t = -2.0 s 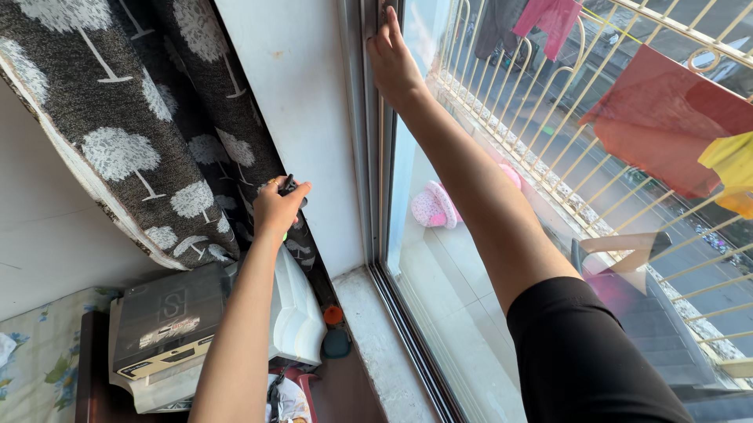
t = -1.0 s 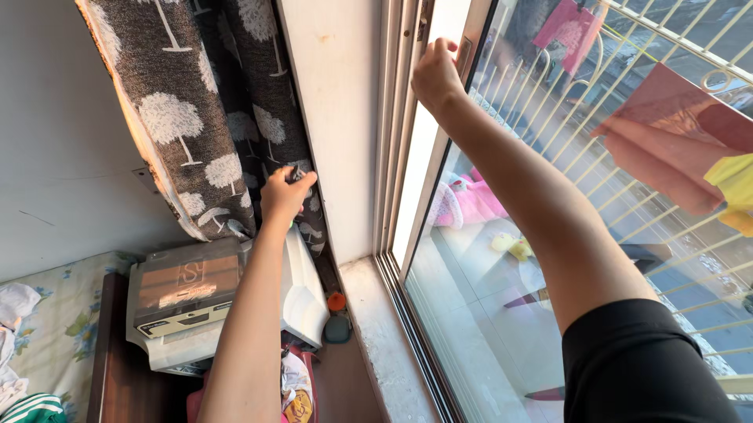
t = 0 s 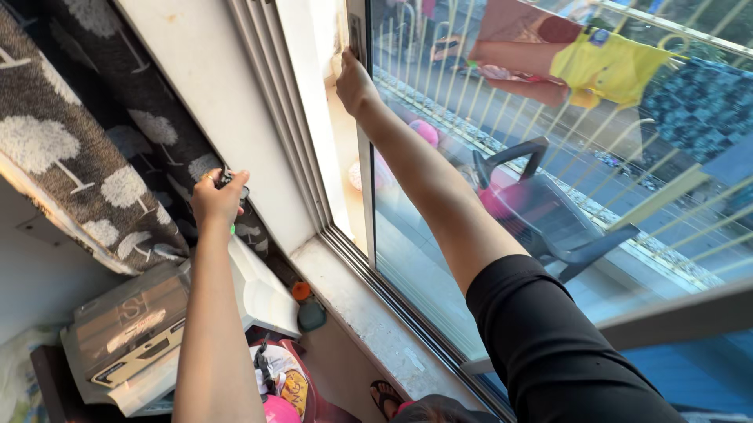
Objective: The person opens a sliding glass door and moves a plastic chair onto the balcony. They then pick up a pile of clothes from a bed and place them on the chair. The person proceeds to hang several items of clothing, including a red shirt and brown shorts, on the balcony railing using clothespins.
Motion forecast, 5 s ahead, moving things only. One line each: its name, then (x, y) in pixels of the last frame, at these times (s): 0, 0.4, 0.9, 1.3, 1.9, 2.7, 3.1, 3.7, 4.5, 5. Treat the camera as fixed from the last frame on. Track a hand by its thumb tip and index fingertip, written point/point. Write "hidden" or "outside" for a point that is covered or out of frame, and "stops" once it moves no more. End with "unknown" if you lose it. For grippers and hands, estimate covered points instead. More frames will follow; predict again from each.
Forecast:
clear sliding glass door: (518, 188) (569, 210) (575, 266) (605, 286) (607, 278) (597, 261) (644, 283) outside outside outside
blue tinted sliding door: (688, 376) (688, 376) (688, 376) (688, 376) (688, 376) (688, 376) (688, 376) outside outside outside
bunch of black and green clothespins: (225, 180) (266, 213) (386, 224) (498, 214) hidden hidden hidden outside outside outside
left hand: (246, 174)/(238, 182) (290, 211)/(279, 212) (409, 232)/(391, 217) (521, 226)/(504, 223) (549, 227)/(543, 210) (551, 228)/(544, 223) (603, 259)/(595, 243) outside outside outside
right hand: (350, 96)/(354, 73) (406, 132)/(415, 118) (505, 201)/(520, 185) (579, 242)/(591, 223) (581, 256)/(596, 238) (577, 259)/(593, 234) (644, 313)/(667, 290) outside outside outside

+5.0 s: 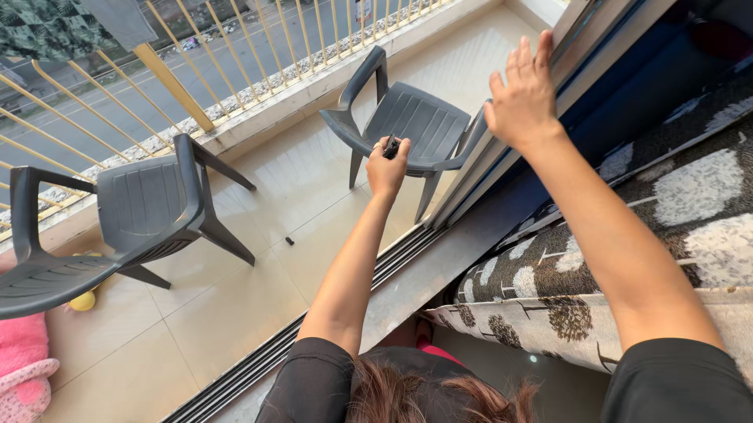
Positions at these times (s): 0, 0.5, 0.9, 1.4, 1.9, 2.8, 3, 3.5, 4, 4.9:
clear sliding glass door: (518, 106) (504, 122) stops
blue tinted sliding door: (565, 112) (514, 136) stops
bunch of black and green clothespins: (391, 147) (339, 200) (323, 242) (342, 239) (361, 216) (349, 212) (347, 211) (353, 212) (352, 193) (352, 193)
dark grey plastic chair: (412, 127) (406, 112) (401, 117) (390, 133) (366, 156) (352, 166) (349, 165) (352, 177) (354, 179) (361, 188)
left hand: (406, 142)/(400, 144) (353, 185)/(352, 193) (336, 228)/(336, 235) (354, 224)/(353, 231) (375, 204)/(375, 210) (357, 198)/(354, 206) (356, 199)/(354, 205) (361, 205)/(354, 210) (362, 214)/(350, 209) (346, 231)/(342, 246)
right hand: (483, 105)/(496, 72) (371, 166)/(376, 150) (368, 160)/(362, 143) (381, 194)/(370, 182) (404, 225)/(381, 217) (378, 222)/(380, 221) (378, 227)/(380, 225) (373, 210)/(371, 207) (369, 209)/(368, 206) (382, 237)/(377, 235)

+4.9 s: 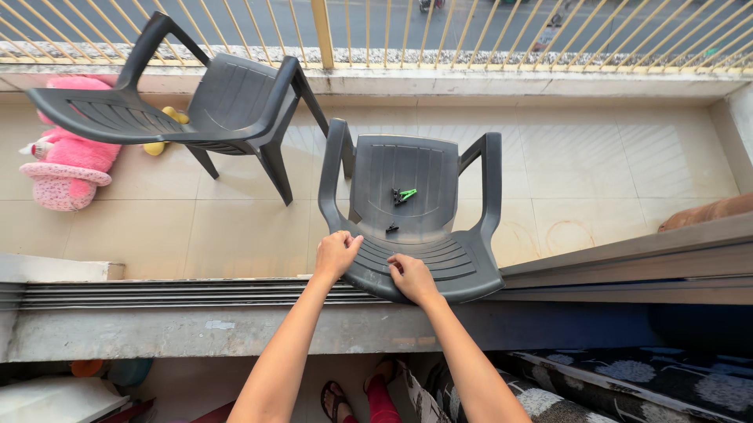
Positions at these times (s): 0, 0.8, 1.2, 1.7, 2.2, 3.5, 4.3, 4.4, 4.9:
left hand: (361, 238)/(348, 249) outside outside outside outside outside outside outside outside
right hand: (392, 268)/(390, 262) outside outside outside outside outside outside outside outside

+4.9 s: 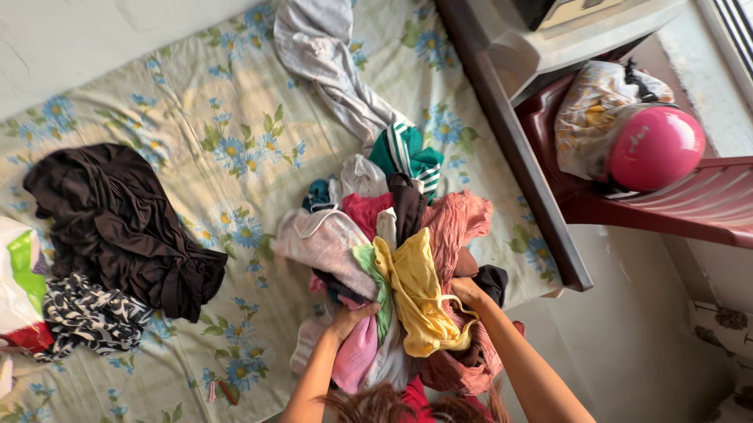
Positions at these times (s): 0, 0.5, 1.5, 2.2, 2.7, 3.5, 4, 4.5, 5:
pile of mixed clothes: (394, 282) (475, 248) outside outside outside outside outside outside outside
salmon red crinkled garment: (456, 258) (626, 226) outside outside outside outside outside outside outside
left hand: (375, 307)/(375, 295) (490, 352)/(473, 310) outside outside outside outside outside outside outside
right hand: (438, 283)/(441, 296) (560, 279)/(553, 267) outside outside outside outside outside outside outside

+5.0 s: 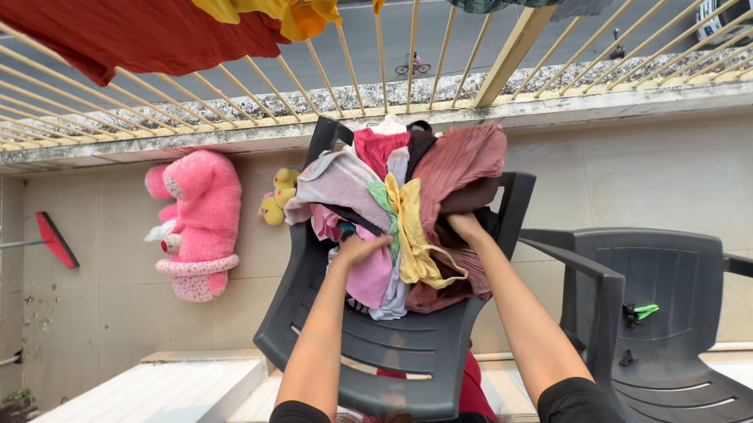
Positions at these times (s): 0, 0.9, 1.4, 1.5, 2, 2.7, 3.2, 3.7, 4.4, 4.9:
dark grey plastic chair: (382, 300) (382, 300) (340, 259) (349, 258) (375, 269) stops
pile of mixed clothes: (400, 217) (406, 204) (412, 214) stops
single black clothespin: (483, 270) (483, 270) (483, 270) (483, 270) (483, 270) (483, 270) (484, 268) (510, 259) (683, 316) hidden
left hand: (387, 243)/(365, 241) (492, 217)/(485, 194) (518, 235)/(514, 225) (521, 229)/(517, 221) (513, 235)/(505, 231) (477, 292)/(473, 291) (471, 290)/(465, 287) (503, 289)/(495, 287) (568, 276)/(566, 271) (448, 272)/(444, 268)
right hand: (437, 205)/(437, 201) (500, 233)/(523, 221) (477, 252)/(500, 227) (478, 247)/(500, 221) (500, 266)/(492, 258) (486, 286)/(484, 279) (480, 285)/(480, 275) (512, 263)/(514, 260) (680, 318)/(691, 311) (601, 255)/(606, 246)

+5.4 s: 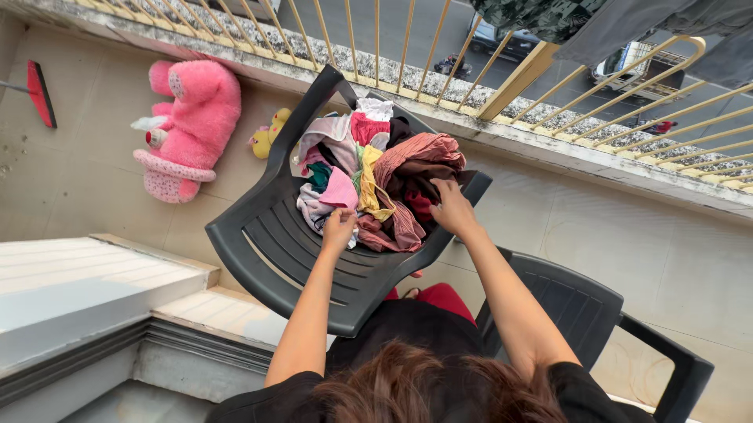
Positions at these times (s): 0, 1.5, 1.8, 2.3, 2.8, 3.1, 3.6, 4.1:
salmon red crinkled garment: (406, 165) (416, 157) (389, 131) (339, 62) (330, 68) (332, 22) (504, 41) outside
left hand: (354, 217)/(352, 214) (390, 200)/(380, 200) (401, 190)/(374, 182) (368, 149)/(329, 167) (237, 42)/(243, 25) outside outside outside
right hand: (432, 208)/(432, 181) (386, 166)/(383, 170) (332, 100)/(328, 106) unknown

